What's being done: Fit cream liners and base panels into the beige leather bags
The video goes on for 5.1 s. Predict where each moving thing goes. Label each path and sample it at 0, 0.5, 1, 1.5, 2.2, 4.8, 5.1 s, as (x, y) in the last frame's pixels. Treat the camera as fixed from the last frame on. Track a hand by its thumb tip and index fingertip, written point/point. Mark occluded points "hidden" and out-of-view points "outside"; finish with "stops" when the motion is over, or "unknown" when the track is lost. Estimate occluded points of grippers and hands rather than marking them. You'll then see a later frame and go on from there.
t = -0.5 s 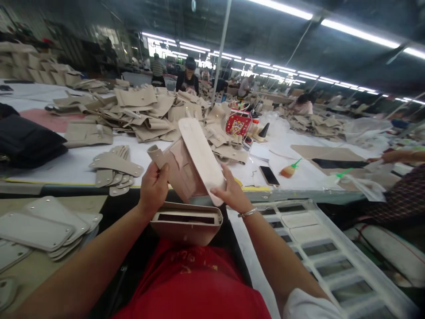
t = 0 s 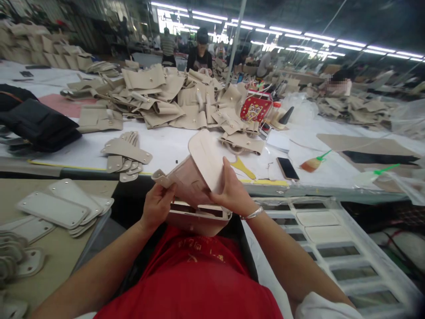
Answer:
cream liner with attached base panel: (197, 169) (184, 183) (180, 199) (179, 208) (194, 208) (199, 211) (193, 210)
beige leather bag: (197, 221) (197, 221) (187, 221) (183, 219) (190, 217) (200, 225) (193, 222)
left hand: (175, 186)/(174, 188) (163, 204)/(162, 199) (157, 192)/(157, 184) (168, 199)/(165, 186) (196, 232)/(212, 216) (165, 200)/(160, 209) (165, 201)/(160, 209)
right hand: (207, 194)/(224, 158) (203, 204)/(205, 166) (206, 208)/(193, 185) (196, 221)/(187, 202) (229, 217)/(224, 208) unknown

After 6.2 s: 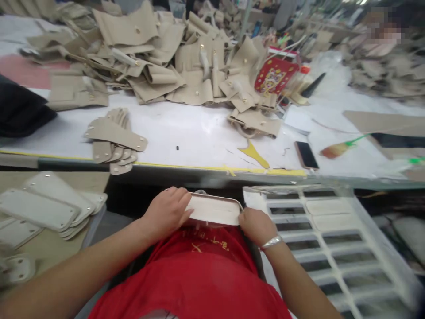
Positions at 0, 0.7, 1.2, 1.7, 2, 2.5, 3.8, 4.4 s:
cream liner with attached base panel: (209, 210) (210, 210) (204, 208) (204, 208) (205, 208) (206, 206) (195, 208) (195, 207)
beige leather bag: (207, 222) (208, 223) (203, 220) (203, 222) (204, 220) (206, 218) (196, 217) (196, 217)
left hand: (193, 210)/(192, 199) (199, 212)/(196, 201) (165, 197)/(161, 207) (166, 199)/(162, 208) (165, 195)/(164, 207) (166, 196)/(162, 203) (224, 225)/(235, 219) (231, 231)/(235, 219)
right hand: (243, 214)/(244, 222) (242, 212)/(242, 222) (244, 218)/(244, 220) (245, 221)/(244, 221) (244, 215)/(244, 221) (246, 216)/(245, 219) (242, 212)/(243, 220) (235, 209)/(242, 215)

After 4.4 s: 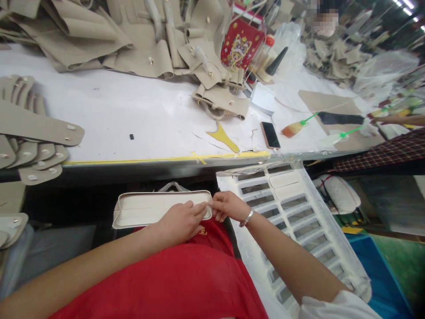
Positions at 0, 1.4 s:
cream liner with attached base panel: (159, 209) (175, 212)
beige leather bag: (161, 220) (174, 224)
left hand: (202, 226)/(206, 211) (186, 197)/(192, 196)
right hand: (205, 202)/(213, 207) (203, 196)/(199, 195)

